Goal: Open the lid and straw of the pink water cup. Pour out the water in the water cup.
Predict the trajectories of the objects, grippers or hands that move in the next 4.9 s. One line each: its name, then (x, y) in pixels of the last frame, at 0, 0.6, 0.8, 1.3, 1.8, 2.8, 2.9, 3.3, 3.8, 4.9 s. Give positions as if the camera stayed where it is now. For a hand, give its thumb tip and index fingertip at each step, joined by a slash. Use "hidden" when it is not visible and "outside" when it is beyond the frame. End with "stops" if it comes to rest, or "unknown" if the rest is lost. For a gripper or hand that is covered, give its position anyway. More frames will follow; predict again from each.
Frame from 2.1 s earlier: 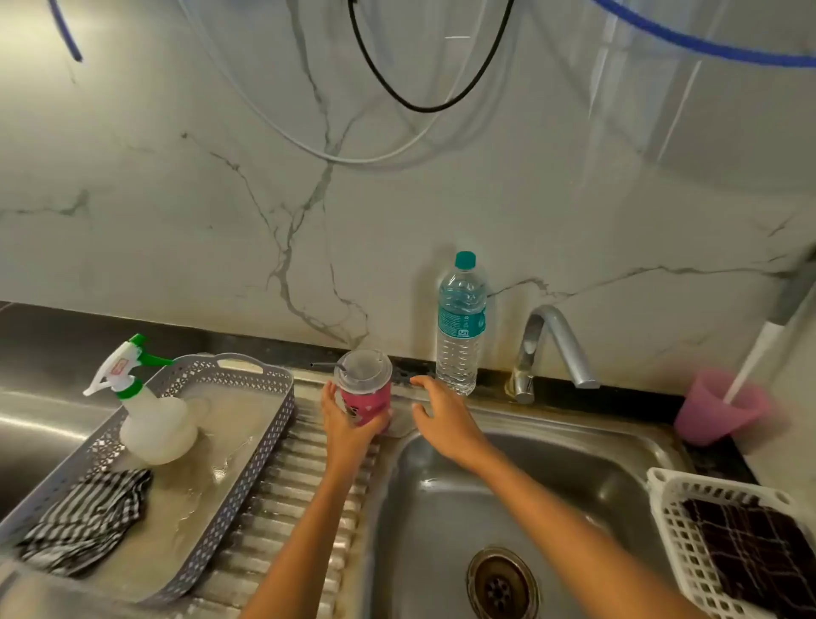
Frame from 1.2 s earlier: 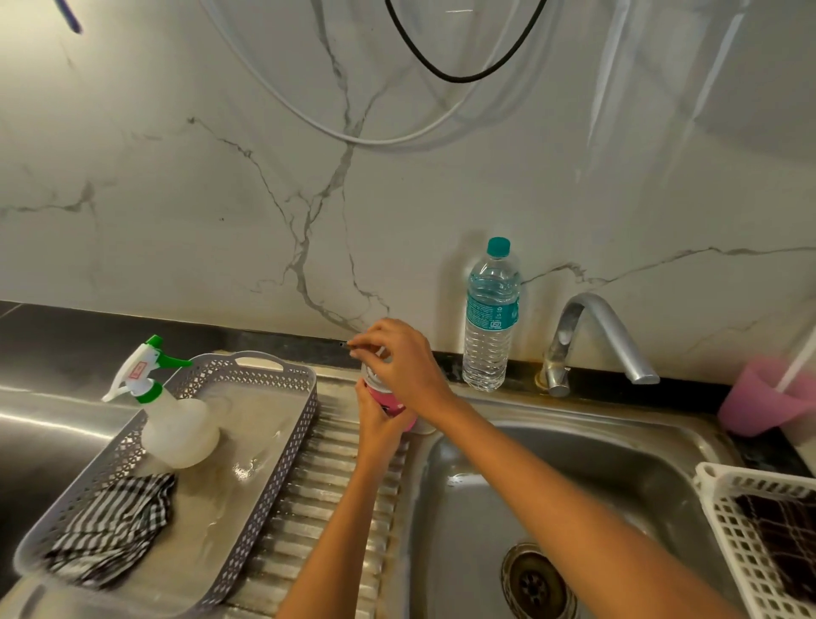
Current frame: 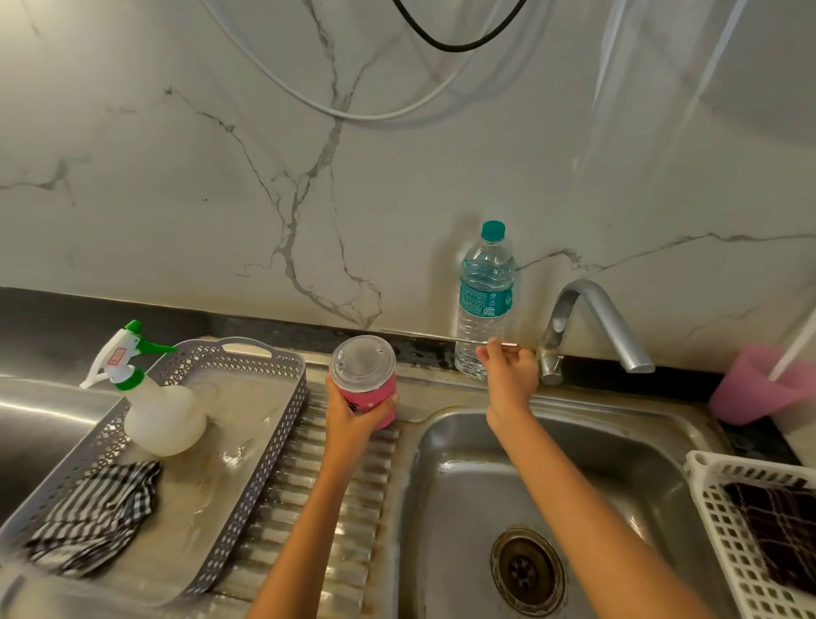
pink steel tumbler: (371, 397) (364, 402) (368, 406) (409, 445) (464, 511) (432, 518) (404, 511) (345, 485) (350, 481) (635, 483)
clear round plastic lid: (362, 362) (357, 367) (364, 370) (415, 401) (477, 457) (494, 421) (463, 427) (380, 427) (386, 438) (374, 442)
bent metal straw: (440, 340) (399, 387) (402, 388) (379, 391) stops
left hand: (397, 402)/(351, 356) (393, 409)/(346, 360) (398, 416)/(353, 366) (436, 461)/(409, 405) (499, 534)/(464, 439) (465, 568)/(428, 467) (440, 560)/(400, 465) (385, 522)/(343, 445) (387, 517)/(345, 438) (556, 545)/(506, 453)
right hand: (495, 342)/(496, 344) (425, 385)/(430, 386) (418, 392)/(424, 395) (389, 425)/(409, 361) (446, 485)/(454, 418) (463, 421)/(475, 399) (437, 435)/(451, 408) (358, 455)/(371, 411) (387, 435)/(384, 404) (647, 531)/(641, 442)

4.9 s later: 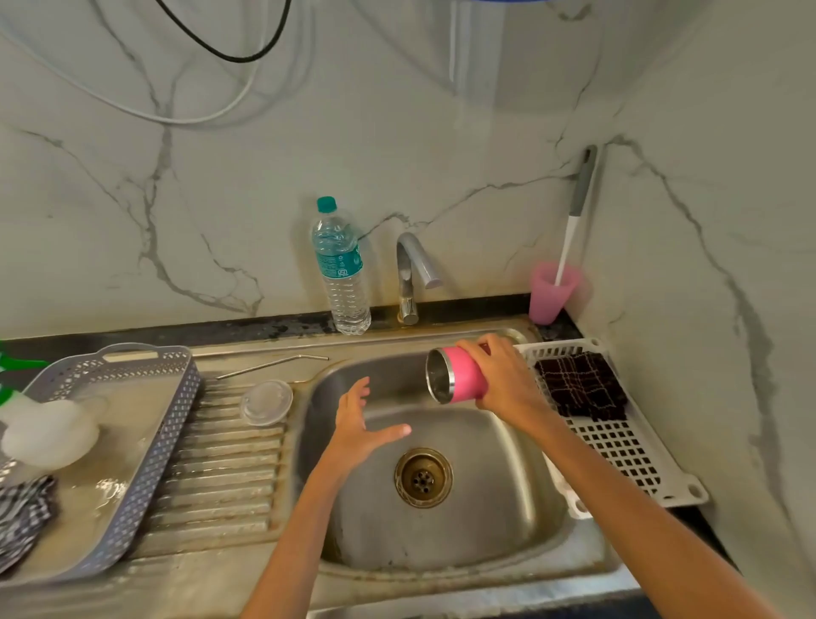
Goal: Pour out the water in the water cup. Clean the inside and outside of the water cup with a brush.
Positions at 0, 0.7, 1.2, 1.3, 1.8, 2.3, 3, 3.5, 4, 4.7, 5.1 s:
pink steel tumbler: (462, 373) (470, 347) (464, 360) (460, 363) (460, 337) (474, 302) (446, 326) (399, 352) (376, 365) stops
grey and white bottle brush: (574, 219) (574, 219) (574, 219) (574, 219) (574, 219) (577, 210) (574, 171) (568, 229) (486, 337) (493, 356) (490, 363)
left hand: (408, 429)/(371, 378) (419, 420)/(380, 373) (435, 412)/(397, 376) (450, 402)/(406, 371) (482, 355)/(458, 315) (493, 319)/(467, 276) (469, 347)/(439, 299) (419, 383)/(391, 329) (393, 400)/(374, 341) (387, 398)/(377, 335) (384, 393)/(376, 332)
right hand: (474, 404)/(461, 343) (487, 379)/(466, 327) (468, 395)/(465, 334) (450, 402)/(462, 337) (496, 369)/(482, 332) (582, 268)/(570, 260) (577, 204)/(573, 207) (551, 253)/(535, 249) (474, 342)/(449, 328) (445, 362)/(461, 368) (446, 360)/(458, 372)

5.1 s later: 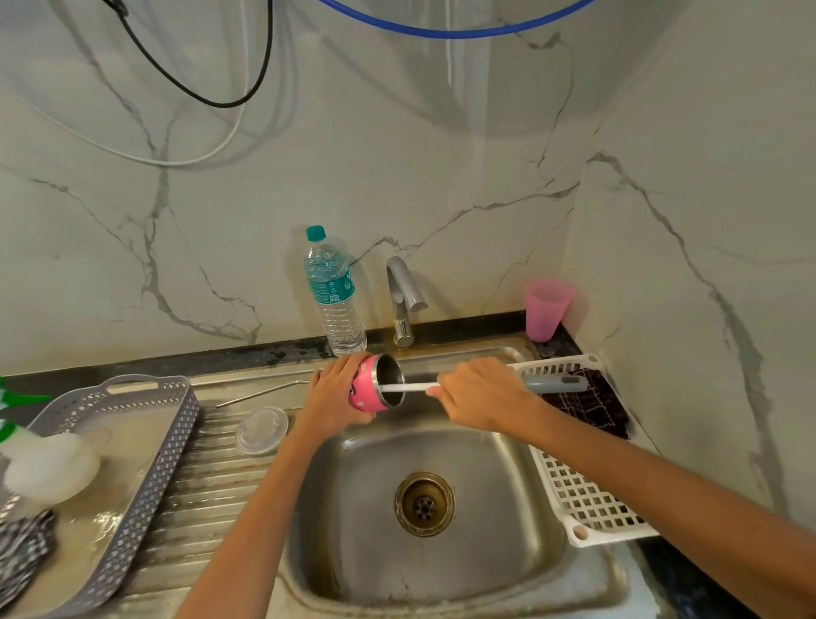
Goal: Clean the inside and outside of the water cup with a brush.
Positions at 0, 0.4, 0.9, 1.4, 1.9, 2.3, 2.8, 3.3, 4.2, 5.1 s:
pink steel tumbler: (370, 384) (376, 386) (378, 391) (371, 383) (361, 381) (355, 387) (349, 369) (348, 371) (351, 365) (360, 382)
grey and white bottle brush: (474, 385) (476, 381) (467, 383) (468, 388) (462, 410) (467, 409) (469, 397) (471, 391) (467, 367) (465, 374)
left hand: (377, 418)/(367, 356) (382, 418)/(378, 357) (379, 421)/(382, 359) (370, 412)/(378, 347) (361, 415)/(365, 349) (354, 419)/(357, 355) (349, 403)/(349, 339) (357, 404)/(349, 341) (359, 398)/(350, 334) (366, 415)/(366, 348)
right hand: (433, 383)/(446, 395) (431, 381)/(451, 393) (429, 378)/(451, 393) (426, 380)/(449, 396) (420, 398)/(441, 409) (423, 399)/(443, 412) (420, 388)/(444, 401) (423, 378)/(449, 393) (413, 356)/(446, 374) (417, 365)/(447, 382)

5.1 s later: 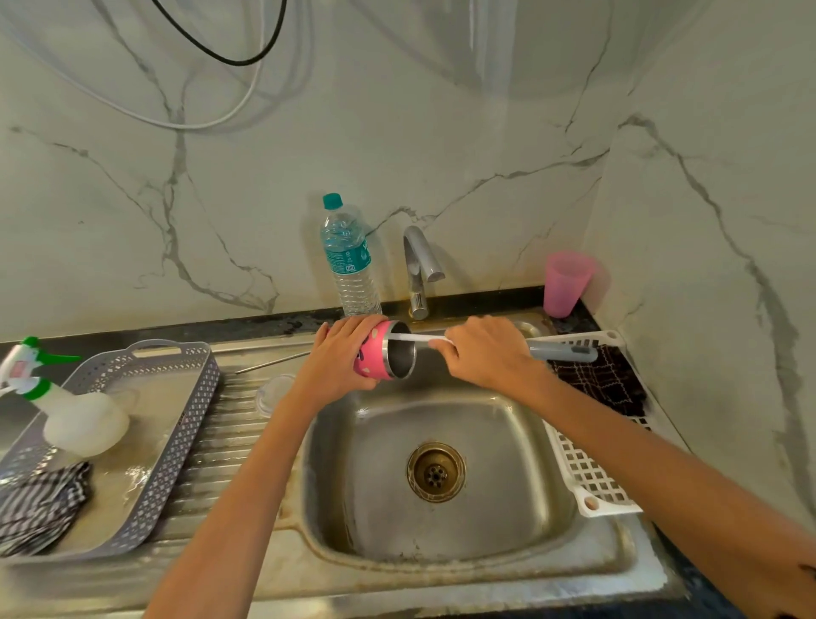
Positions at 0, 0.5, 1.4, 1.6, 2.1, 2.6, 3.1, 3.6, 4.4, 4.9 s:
pink steel tumbler: (375, 351) (374, 353) (370, 359) (386, 364) (372, 363) (370, 364) (389, 369) (365, 360) (390, 370) (388, 375)
grey and white bottle brush: (482, 343) (481, 364) (492, 368) (483, 370) (487, 366) (497, 361) (491, 360) (505, 355) (498, 382) (495, 388)
left hand: (381, 383)/(382, 318) (379, 383)/(381, 318) (371, 388)/(375, 327) (386, 394)/(392, 332) (376, 395)/(375, 332) (373, 394)/(373, 333) (391, 400)/(392, 336) (368, 392)/(369, 328) (390, 401)/(391, 338) (392, 404)/(389, 343)
right hand: (432, 335)/(462, 352) (431, 350)/(459, 367) (436, 359)/(469, 378) (425, 361)/(458, 380) (432, 359)/(466, 379) (441, 352)/(475, 373) (435, 352)/(467, 366) (451, 344)/(487, 364) (444, 375)/(476, 388) (437, 384)/(472, 401)

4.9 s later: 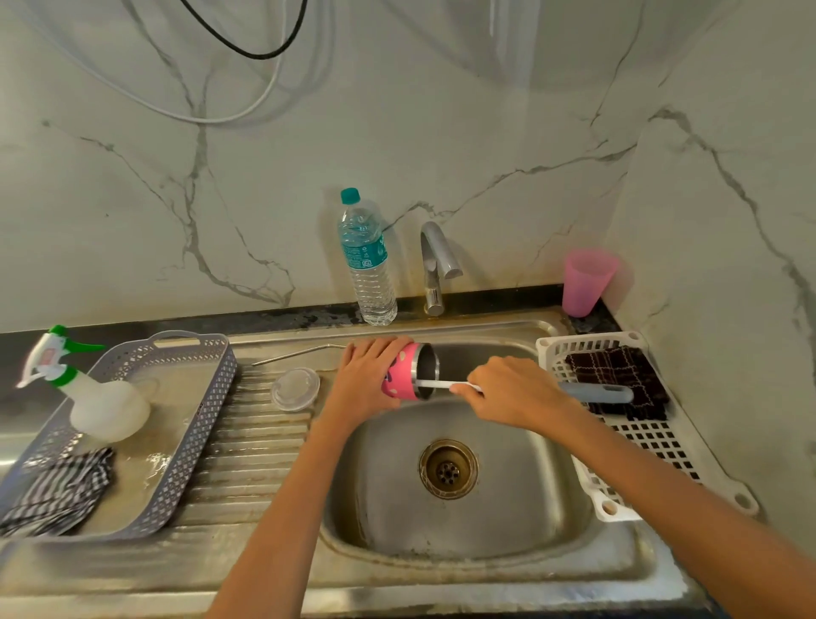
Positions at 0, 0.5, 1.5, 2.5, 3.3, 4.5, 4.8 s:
pink steel tumbler: (403, 371) (386, 365) (378, 374) (380, 368) (393, 352) (394, 357) (400, 356)
grey and white bottle brush: (513, 388) (506, 379) (506, 375) (491, 361) (490, 376) (517, 357) (523, 350)
left hand: (407, 401)/(405, 339) (387, 395)/(387, 334) (381, 405)/(381, 343) (382, 398)/(385, 338) (392, 384)/(395, 321) (393, 390)/(395, 325) (398, 388)/(399, 326)
right hand: (453, 383)/(488, 401) (449, 369)/(480, 390) (448, 362)/(479, 383) (439, 353)/(465, 372) (435, 368)/(460, 383) (466, 345)/(489, 363) (471, 341)/(497, 360)

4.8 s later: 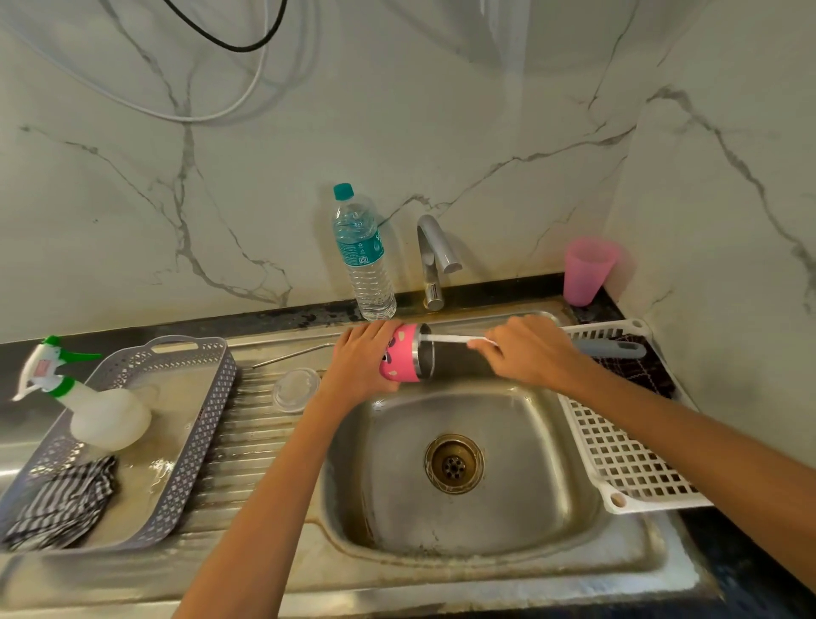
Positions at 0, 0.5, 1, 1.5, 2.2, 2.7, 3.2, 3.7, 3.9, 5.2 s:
pink steel tumbler: (400, 354) (394, 348) (400, 348) (413, 367) (417, 368) (413, 361) (407, 356) (381, 357) (390, 357) (391, 361)
grey and white bottle brush: (525, 343) (514, 365) (523, 354) (516, 354) (517, 353) (512, 383) (521, 365) (519, 364) (511, 367) (512, 356)
left hand: (400, 385)/(399, 323) (392, 379)/(393, 316) (399, 378)/(396, 315) (414, 399)/(415, 337) (420, 399)/(421, 339) (415, 393)/(418, 333) (409, 385)/(412, 326) (382, 387)/(386, 326) (391, 387)/(394, 327) (395, 388)/(396, 328)
right hand: (472, 336)/(500, 354) (455, 359)/(481, 374) (468, 347)/(495, 365) (463, 355)/(485, 365) (470, 350)/(496, 362) (457, 376)/(488, 390) (458, 355)/(492, 375) (460, 353)/(495, 377) (453, 352)/(487, 377) (453, 348)/(483, 365)

